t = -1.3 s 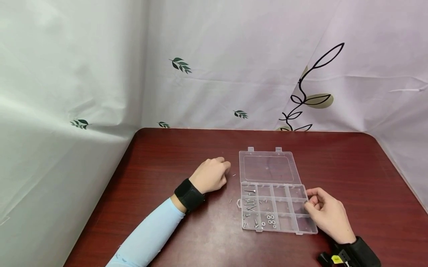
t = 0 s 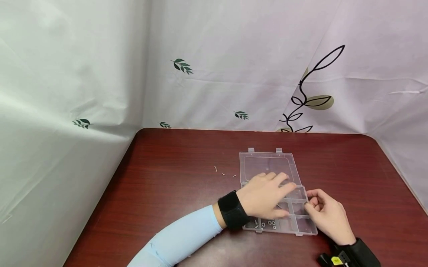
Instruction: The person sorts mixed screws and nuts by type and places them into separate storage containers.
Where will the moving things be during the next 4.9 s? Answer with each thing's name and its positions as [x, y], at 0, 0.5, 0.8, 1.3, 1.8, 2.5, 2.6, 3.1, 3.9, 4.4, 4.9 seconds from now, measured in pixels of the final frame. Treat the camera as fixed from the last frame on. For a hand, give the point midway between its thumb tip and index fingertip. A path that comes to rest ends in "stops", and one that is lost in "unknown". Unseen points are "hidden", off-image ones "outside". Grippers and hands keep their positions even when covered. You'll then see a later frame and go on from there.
small silver screw: [215, 168] hidden hidden hidden [216, 163] [234, 171] [242, 178] hidden hidden [291, 226] [291, 226]
left hand: [294, 202] [241, 172] [219, 166] [219, 166] [213, 164] [231, 175] [239, 181] [283, 209] [301, 227] [252, 179] [221, 168]

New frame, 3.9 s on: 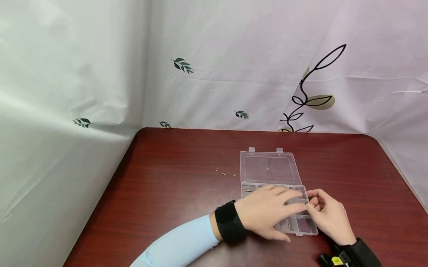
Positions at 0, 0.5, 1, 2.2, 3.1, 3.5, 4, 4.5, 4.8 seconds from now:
small silver screw: [217, 170] hidden hidden [219, 169] hidden hidden hidden [291, 222] [291, 222]
left hand: [301, 227] [252, 179] [221, 167] [217, 170] [244, 182] [277, 204] [299, 226] [267, 198] [240, 179]

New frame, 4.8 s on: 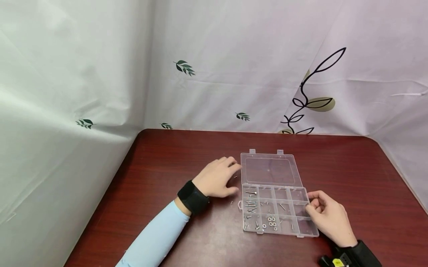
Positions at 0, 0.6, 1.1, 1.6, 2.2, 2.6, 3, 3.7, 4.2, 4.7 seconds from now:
small silver screw: [225, 175] [226, 175] [226, 175] [226, 176] [233, 172] [267, 195] [276, 207] [290, 228] stops
left hand: [241, 180] [226, 176] [224, 176] [221, 178] [228, 176] [262, 200] [294, 219] [293, 214] [245, 171] [239, 176]

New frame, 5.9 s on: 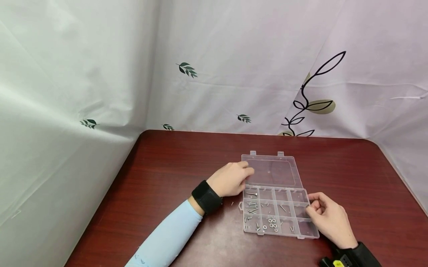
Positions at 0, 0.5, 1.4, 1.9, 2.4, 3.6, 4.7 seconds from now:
small silver screw: [249, 177] hidden hidden [289, 228] stops
left hand: [246, 180] [275, 206] [302, 229] [257, 201] [235, 201] [230, 208] unknown

